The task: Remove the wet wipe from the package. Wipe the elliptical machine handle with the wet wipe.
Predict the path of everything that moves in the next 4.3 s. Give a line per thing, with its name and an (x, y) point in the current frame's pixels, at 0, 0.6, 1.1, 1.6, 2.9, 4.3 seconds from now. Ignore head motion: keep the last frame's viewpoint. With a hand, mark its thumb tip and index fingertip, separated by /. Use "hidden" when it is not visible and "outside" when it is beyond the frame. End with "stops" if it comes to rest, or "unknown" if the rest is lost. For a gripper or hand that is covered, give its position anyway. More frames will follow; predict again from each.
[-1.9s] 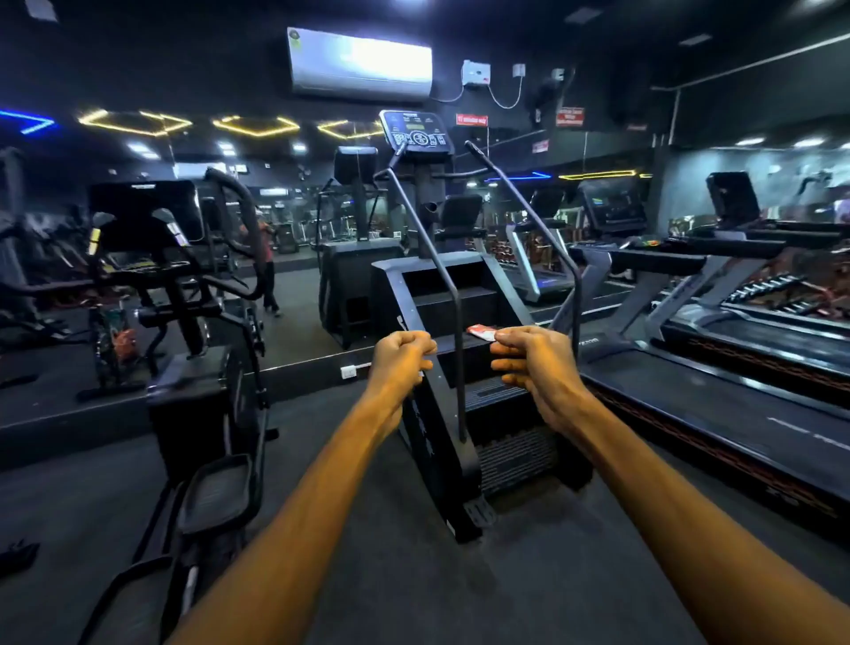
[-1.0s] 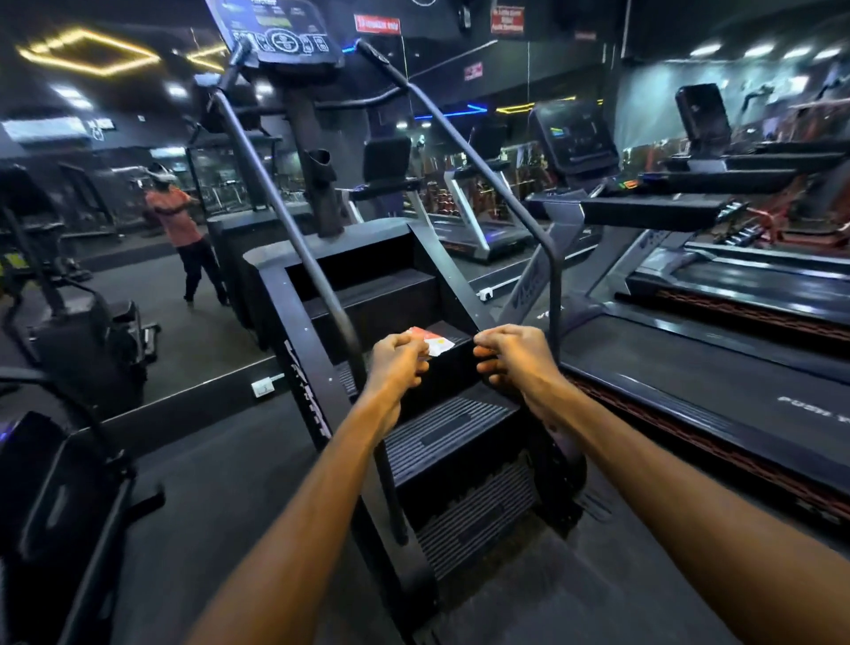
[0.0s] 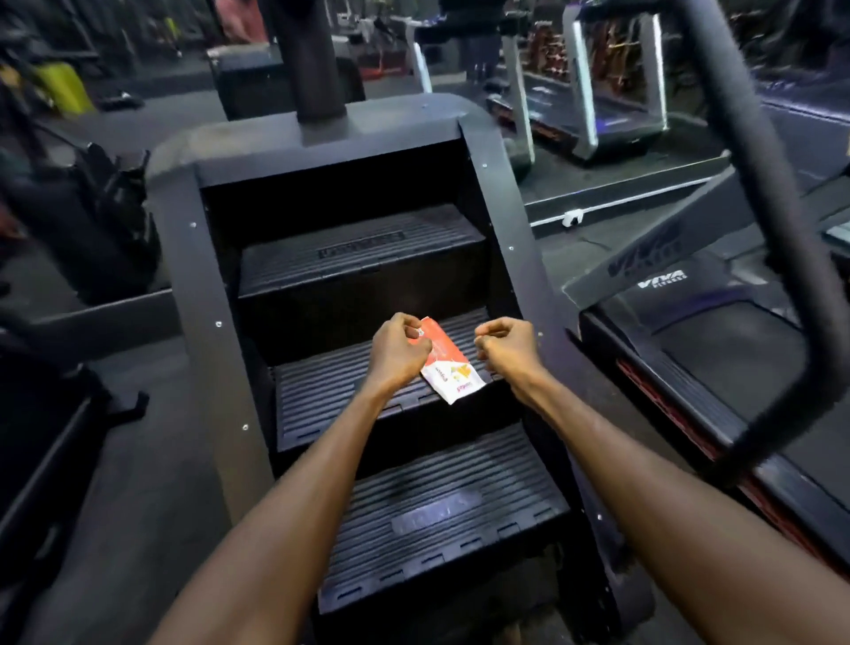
orange and white wet wipe package: (446, 362) (440, 357) (441, 363) (437, 365) (441, 349) (586, 553)
white wet wipe: hidden hidden hidden hidden (449, 312) outside
left hand: (425, 341)/(420, 328) (435, 352)/(428, 341) (422, 331)/(428, 333) (421, 331)/(425, 332) (441, 308)/(438, 307) outside
right hand: (480, 342)/(474, 340) (457, 365)/(445, 365) (448, 342)/(439, 343) (433, 349)/(432, 350) (451, 299)/(449, 303) outside

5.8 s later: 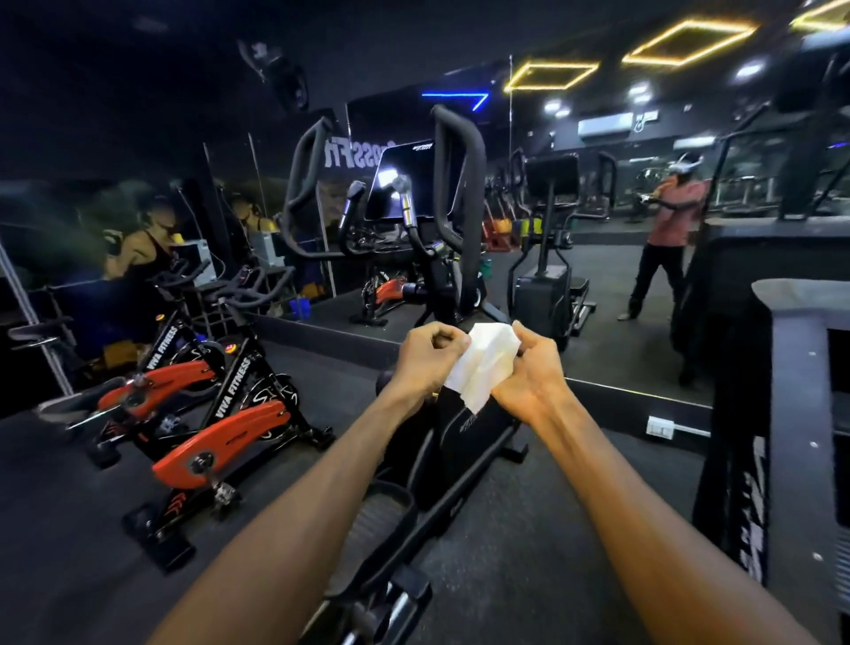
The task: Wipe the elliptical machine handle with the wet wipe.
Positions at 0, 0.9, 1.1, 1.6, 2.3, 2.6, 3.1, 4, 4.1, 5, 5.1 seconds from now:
white wet wipe: (483, 362) (469, 241) (458, 227) (455, 256) (461, 256) (464, 264) (472, 248) (467, 223) (467, 216) (462, 214) (464, 200)
left hand: (464, 337)/(464, 337) (446, 245)/(450, 244) (450, 241)/(453, 239) (441, 232)/(453, 228) (444, 232)/(454, 229) (446, 231)/(456, 228) (448, 227)/(455, 221) (447, 228)/(453, 225) (447, 228)/(452, 225) (449, 217)/(453, 211) (450, 215)/(453, 209)
right hand: (508, 325)/(477, 333) (476, 236)/(466, 232) (469, 223)/(467, 219) (465, 250)/(462, 248) (466, 258)/(467, 257) (472, 262)/(469, 255) (478, 241)/(474, 229) (468, 220)/(468, 213) (469, 222)/(466, 217) (465, 211)/(464, 210) (468, 201)/(468, 198)

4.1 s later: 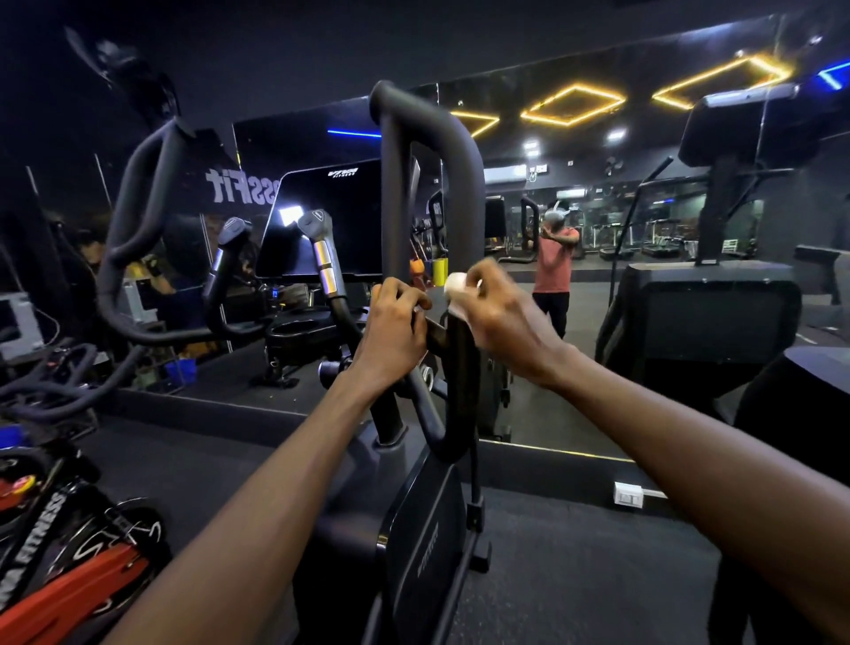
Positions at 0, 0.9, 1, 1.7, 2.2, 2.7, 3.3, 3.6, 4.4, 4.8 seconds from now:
white wet wipe: (457, 291) (449, 287) (451, 260) (448, 273) (440, 259) (456, 229) (438, 228) (444, 222) (453, 172) (425, 212)
left hand: (413, 310)/(422, 305) (418, 289)/(422, 278) (418, 286)/(423, 275) (424, 275)/(423, 266) (422, 269)/(420, 263) (423, 252)/(425, 251) (424, 231)/(425, 232) (421, 214)/(425, 218) (396, 183)/(406, 159) (392, 181)/(402, 166)
right hand: (463, 303)/(456, 292) (454, 282)/(450, 279) (460, 262)/(457, 257) (463, 267)/(446, 263) (458, 251)/(444, 244) (460, 247)/(449, 229) (457, 229)/(446, 219) (451, 230)/(446, 223) (468, 164)/(465, 156) (433, 196)/(438, 194)

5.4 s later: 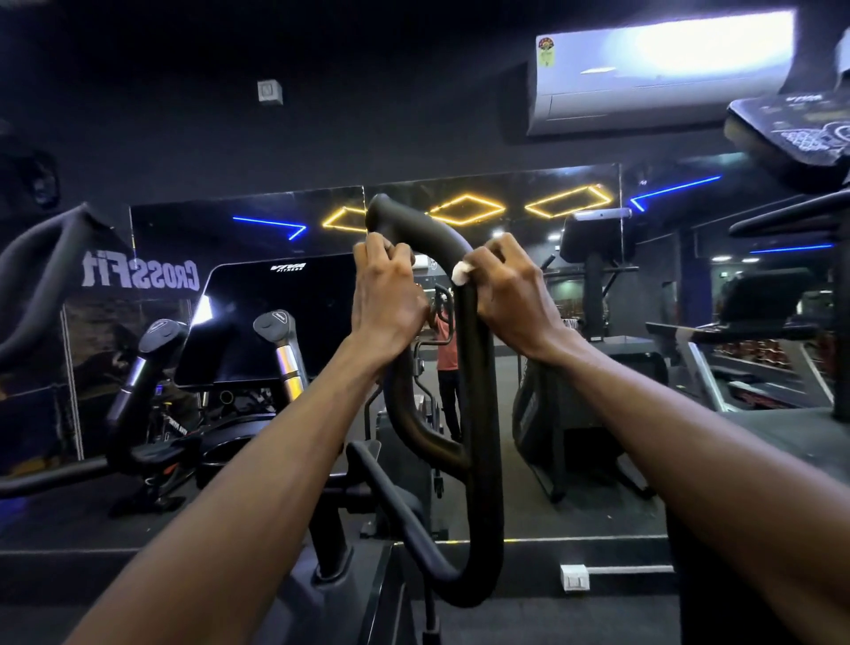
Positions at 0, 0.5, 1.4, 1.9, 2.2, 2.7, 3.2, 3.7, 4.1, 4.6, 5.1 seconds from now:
white wet wipe: (462, 273) (468, 249) (424, 214) (398, 198) (378, 211) (376, 218) (375, 227) (378, 258) (381, 284) (384, 295) (386, 306)
left hand: (402, 280)/(408, 266) (405, 270)/(401, 244) (383, 242)/(380, 225) (378, 231)/(382, 218) (366, 235)/(387, 230) (351, 255)/(375, 253) (352, 264)/(374, 261) (357, 269)/(376, 264) (355, 274)/(366, 271) (357, 287)/(368, 283) (359, 300)/(370, 297)
right hand: (476, 269)/(472, 270) (463, 274)/(454, 265) (430, 239)/(421, 243) (398, 220)/(393, 229) (382, 220)/(387, 225) (387, 224)/(390, 223) (387, 236)/(393, 232) (389, 264)/(397, 263) (388, 295)/(390, 288) (389, 317)/(383, 310) (388, 329)/(385, 320)

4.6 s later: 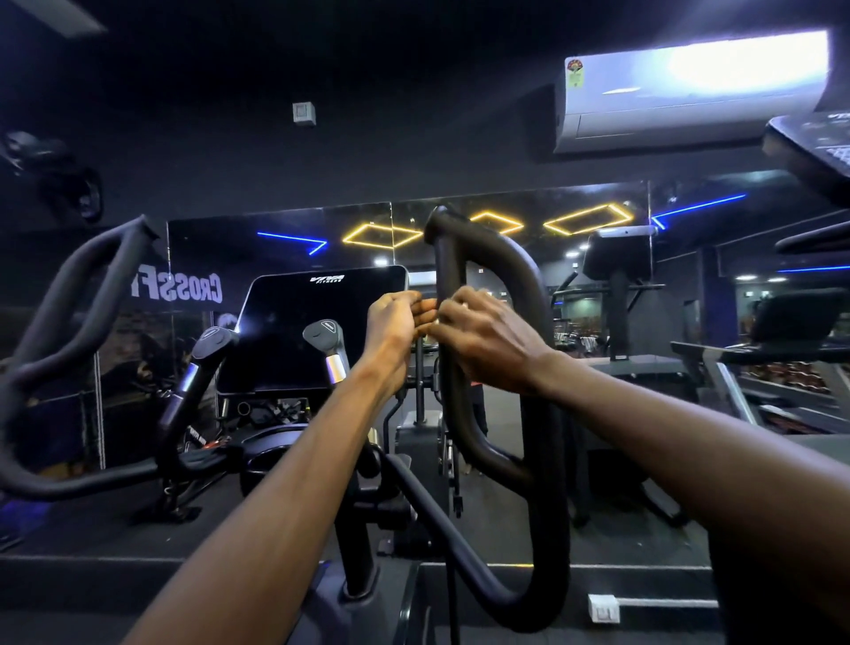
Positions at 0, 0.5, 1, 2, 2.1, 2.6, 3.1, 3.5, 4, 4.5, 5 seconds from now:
white wet wipe: (443, 306) (445, 317) (436, 354) hidden hidden hidden hidden hidden (478, 414) (471, 368) (474, 296)
left hand: (415, 297)/(424, 294) (416, 310)/(426, 308) (421, 329)/(432, 327) (421, 343)/(432, 344) (421, 345)/(431, 346) (423, 365)/(436, 362) (434, 397)/(448, 388) (434, 403)/(447, 391) (420, 384)/(434, 379) (429, 371)/(439, 366) (432, 358)/(440, 359)
right hand: (448, 327)/(441, 321) (447, 340)/(443, 330) (450, 363)/(445, 363) (445, 400)/(449, 400) (448, 421)/(449, 423) (489, 466)/(467, 452) (532, 480)/(509, 482) (503, 470)/(484, 451) (476, 424)/(480, 389) (476, 356)/(459, 377) (475, 300)/(457, 314)

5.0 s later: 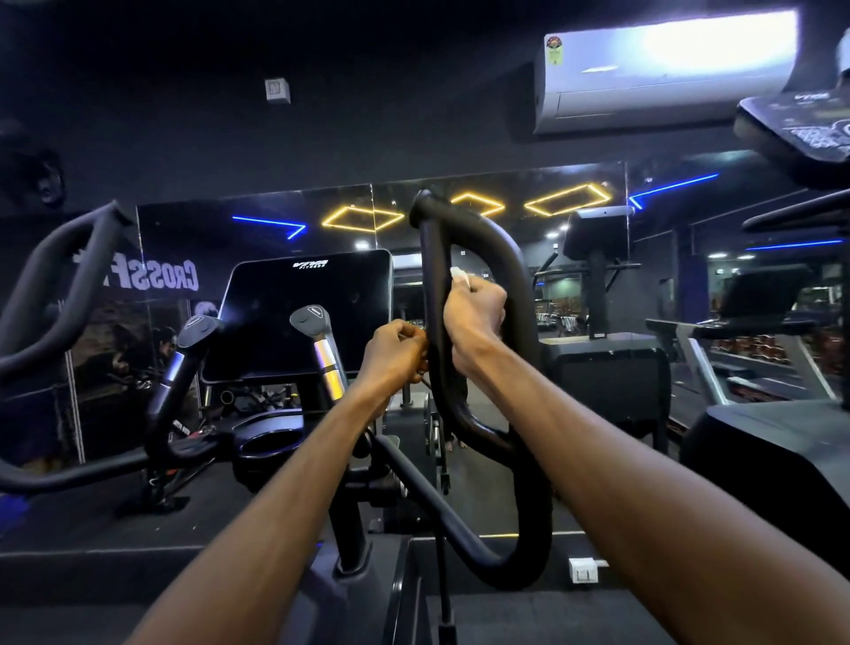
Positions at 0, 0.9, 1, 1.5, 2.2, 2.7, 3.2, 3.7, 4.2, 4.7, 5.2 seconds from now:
white wet wipe: (460, 278) (452, 249) (451, 241) (464, 258) (477, 261) (477, 262) (481, 262) (481, 277) (515, 279) (497, 290) (494, 322)
left hand: (420, 339)/(428, 340) (422, 331)/(428, 335) (422, 329)/(429, 333) (454, 264)/(462, 273) (468, 254)/(487, 255) (475, 255)/(498, 266) (483, 261)/(505, 279) (495, 284)/(508, 310) (516, 278)/(511, 289) (506, 303)/(504, 315) (505, 340)/(518, 352)
right hand: (460, 282)/(443, 296) (454, 253)/(438, 276) (455, 245)/(441, 269) (468, 256)/(470, 265) (514, 262)/(501, 254) (516, 272)/(504, 264) (524, 279)/(514, 270) (530, 284)/(522, 272) (535, 292)/(525, 287) (513, 295)/(519, 295) (519, 305)/(521, 305)

